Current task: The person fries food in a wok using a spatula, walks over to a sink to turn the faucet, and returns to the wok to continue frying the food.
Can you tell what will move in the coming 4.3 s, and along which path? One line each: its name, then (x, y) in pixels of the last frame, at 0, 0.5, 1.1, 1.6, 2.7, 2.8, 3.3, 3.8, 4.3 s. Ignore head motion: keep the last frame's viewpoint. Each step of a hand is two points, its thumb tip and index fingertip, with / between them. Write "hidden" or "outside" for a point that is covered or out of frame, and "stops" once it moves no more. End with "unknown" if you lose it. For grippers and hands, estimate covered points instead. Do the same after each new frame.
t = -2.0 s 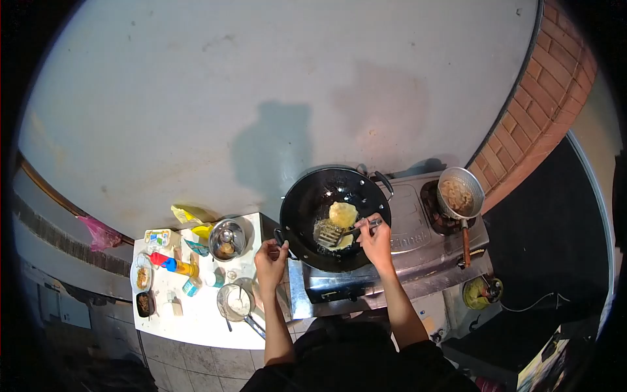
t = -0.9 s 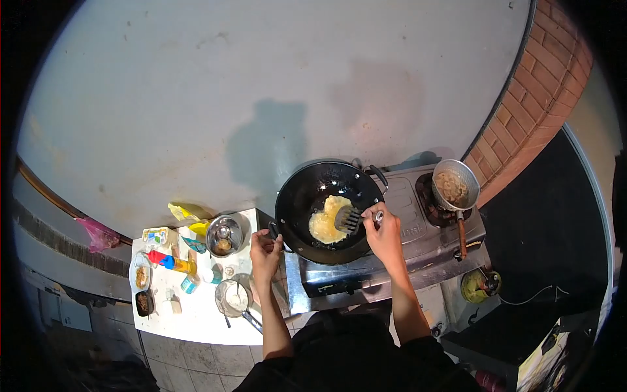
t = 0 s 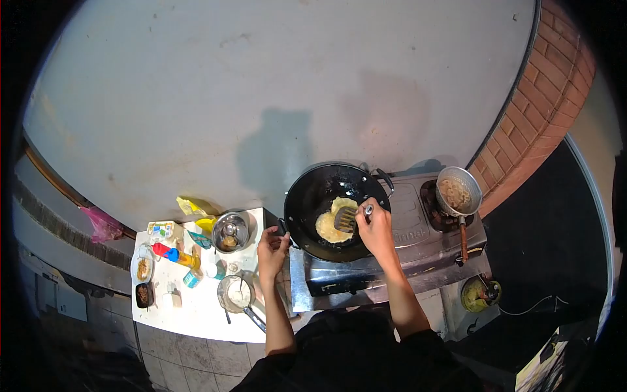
slotted spatula: (353, 217) (370, 223) (357, 230) (369, 218) (363, 206) stops
right hand: (360, 210)/(364, 212) (376, 205)/(383, 212) (374, 216)/(373, 221) (382, 217)/(379, 217) (379, 207)/(374, 206) stops

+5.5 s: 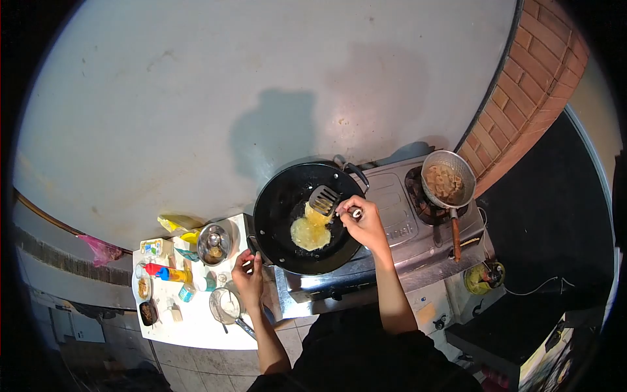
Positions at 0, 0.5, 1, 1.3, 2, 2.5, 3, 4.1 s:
slotted spatula: (335, 206) (331, 209) (332, 212) (331, 212) (333, 207) (343, 210) (335, 214) (352, 214)
right hand: (342, 212)/(347, 213) (337, 210)/(344, 218) (336, 218)/(344, 222) (335, 217)/(341, 220) (341, 204)/(344, 211) (357, 207)/(358, 220) (343, 219)/(345, 222) (359, 235)/(364, 238)

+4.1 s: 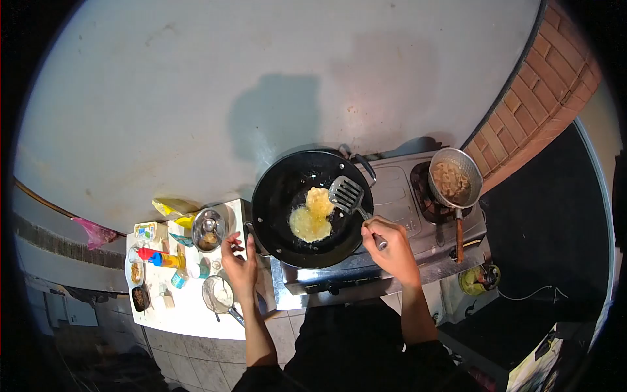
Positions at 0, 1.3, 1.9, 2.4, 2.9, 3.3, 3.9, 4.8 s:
left hand: (250, 237)/(239, 235) (305, 187)/(308, 183) (313, 191)/(314, 190) (298, 176)/(304, 176) (298, 181)/(300, 180) (308, 191)/(313, 187) (300, 176)/(305, 175) (292, 180)/(289, 180)
right hand: (365, 231)/(370, 235) (344, 230)/(350, 231) (352, 229)/(356, 230) (359, 233)/(365, 236) (355, 236)/(361, 238) (362, 238)/(368, 241) stops

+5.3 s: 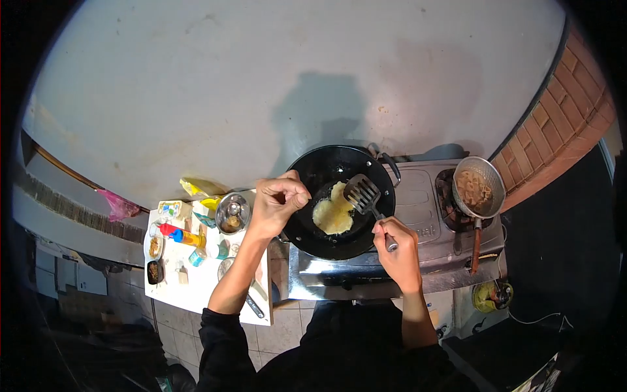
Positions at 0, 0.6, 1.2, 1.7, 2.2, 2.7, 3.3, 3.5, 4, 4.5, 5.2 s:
slotted spatula: (372, 209) (369, 205) (356, 219) (350, 230) (347, 233) (354, 228) (379, 218) (378, 214) (379, 216) (376, 218) (343, 226)
left hand: (313, 199)/(309, 198) (306, 222)/(302, 219) (277, 269)/(273, 264) (256, 291)/(251, 289) (259, 290)/(254, 289) (251, 282)/(256, 289) (263, 270)/(254, 256) (234, 272)/(250, 278) (287, 278)/(285, 269) (259, 241)/(259, 232) (275, 230)/(268, 222)
right hand: (376, 229)/(381, 233) (379, 221)/(382, 225) (370, 226)/(371, 232) (371, 235)/(368, 242) (367, 238)/(364, 244) (373, 234)/(371, 243) (397, 226)/(394, 236) (400, 224)/(396, 232) (397, 224)/(395, 233) (391, 222)/(392, 226) (356, 225)/(357, 232)

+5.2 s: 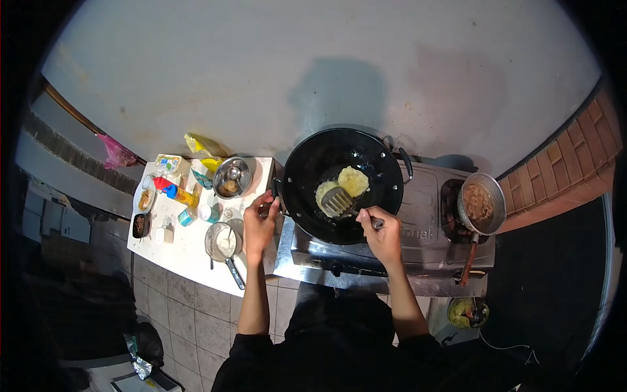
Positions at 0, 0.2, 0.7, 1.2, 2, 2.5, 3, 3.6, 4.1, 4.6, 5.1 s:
slotted spatula: (350, 211) (351, 212) (351, 212) (350, 212) (374, 204) (380, 206) (359, 218) stops
right hand: (363, 212)/(362, 219) (365, 211)/(364, 220) (364, 210)/(362, 219) (364, 211)/(362, 218) (395, 207)/(390, 213) (399, 209)/(393, 215) (377, 214)/(374, 223) (370, 212)/(366, 224) (367, 211)/(365, 222) (376, 207)/(372, 218) (373, 210)/(370, 223)

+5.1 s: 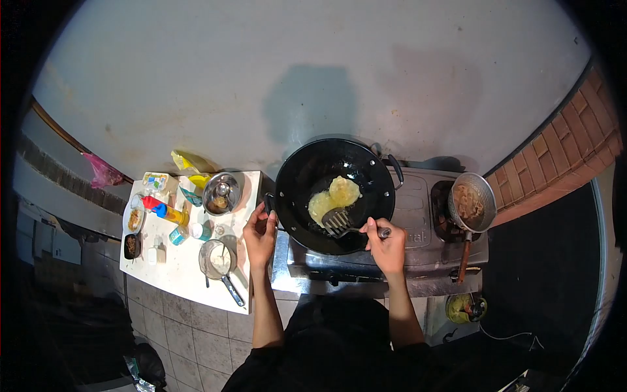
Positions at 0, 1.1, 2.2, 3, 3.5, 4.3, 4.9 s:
slotted spatula: (352, 228) (351, 225) (371, 214) (381, 212) (369, 212) (359, 212) (359, 220)
left hand: (275, 214)/(266, 203) (271, 210)/(265, 202) (259, 223)/(251, 212) (259, 256)/(225, 235) (277, 222)/(257, 195) (281, 237)/(279, 219) (300, 262)/(282, 264)
right hand: (369, 219)/(365, 232) (366, 212)/(364, 227) (388, 206)/(384, 212) (414, 202)/(407, 209) (405, 209)/(398, 214) (393, 207)/(388, 208) (391, 232)/(384, 227)

